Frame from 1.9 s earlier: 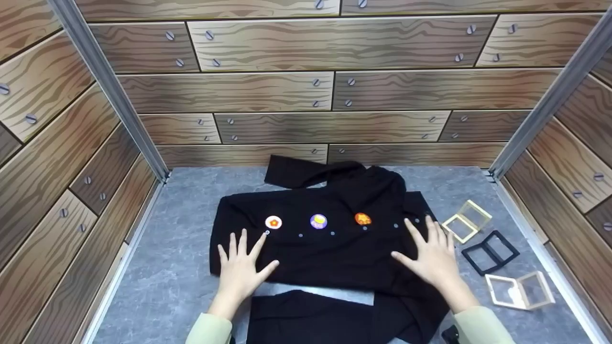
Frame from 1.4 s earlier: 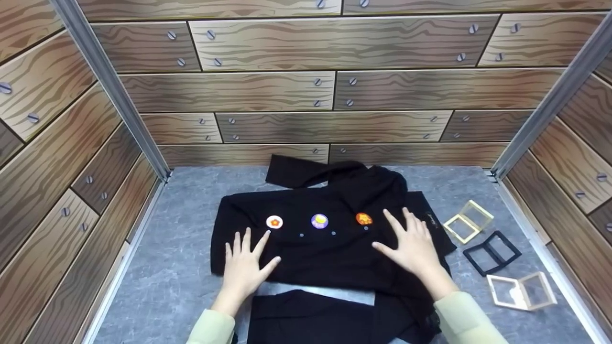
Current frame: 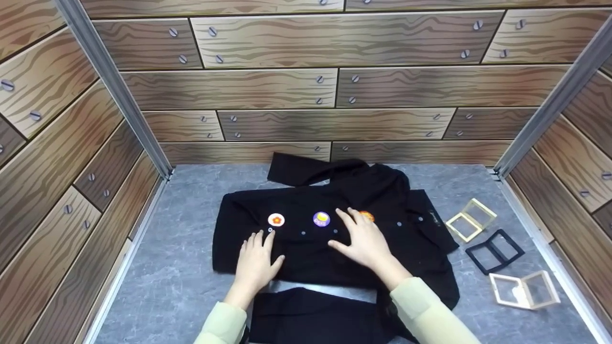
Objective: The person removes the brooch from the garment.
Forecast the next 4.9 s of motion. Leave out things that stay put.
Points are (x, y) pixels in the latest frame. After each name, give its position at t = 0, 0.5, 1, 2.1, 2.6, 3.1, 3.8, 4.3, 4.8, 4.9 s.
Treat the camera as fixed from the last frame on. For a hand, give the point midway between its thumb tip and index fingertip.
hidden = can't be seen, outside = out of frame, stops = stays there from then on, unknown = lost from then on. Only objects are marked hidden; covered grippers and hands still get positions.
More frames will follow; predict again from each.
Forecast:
left hand: (287, 246) (286, 242) (283, 238) (284, 233) (283, 230) (284, 222) stops
right hand: (342, 228) (331, 228) (321, 226) (309, 229) (303, 232) (299, 226) (297, 225) (294, 228) (295, 223) (295, 222)

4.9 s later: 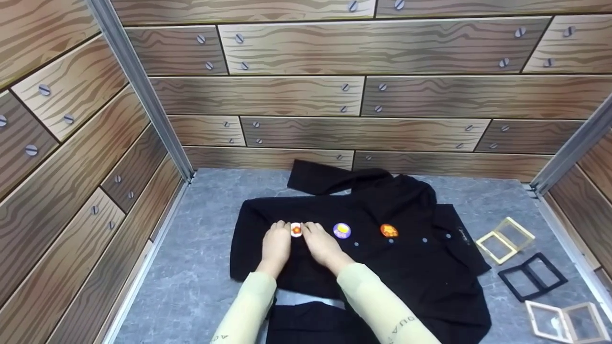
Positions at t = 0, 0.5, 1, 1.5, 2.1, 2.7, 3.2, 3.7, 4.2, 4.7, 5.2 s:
left hand: (298, 231) (299, 233) (299, 235) (298, 235) (298, 234) (303, 232) (301, 230) (303, 226) (305, 223) stops

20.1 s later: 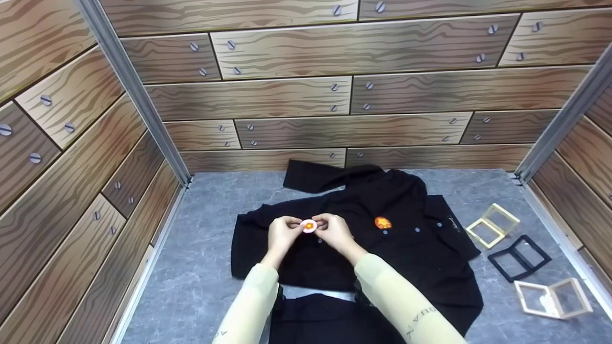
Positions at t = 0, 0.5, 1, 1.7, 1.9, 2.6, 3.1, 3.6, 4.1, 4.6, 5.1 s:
round white brooch with red flower: (309, 226) (308, 226) (309, 226) (310, 226) (311, 227) (314, 227) (318, 228) (326, 228) (336, 227) (346, 227) (355, 227)
left hand: (313, 227) (313, 227) (314, 227) (315, 226) (316, 227) (317, 226) (318, 227) (322, 228) (327, 229) (334, 231) (337, 232)
right hand: (323, 228) (324, 229) (323, 225) (324, 226) (325, 228) (328, 228) (332, 228) (341, 228) (349, 227) (360, 228) (368, 228)

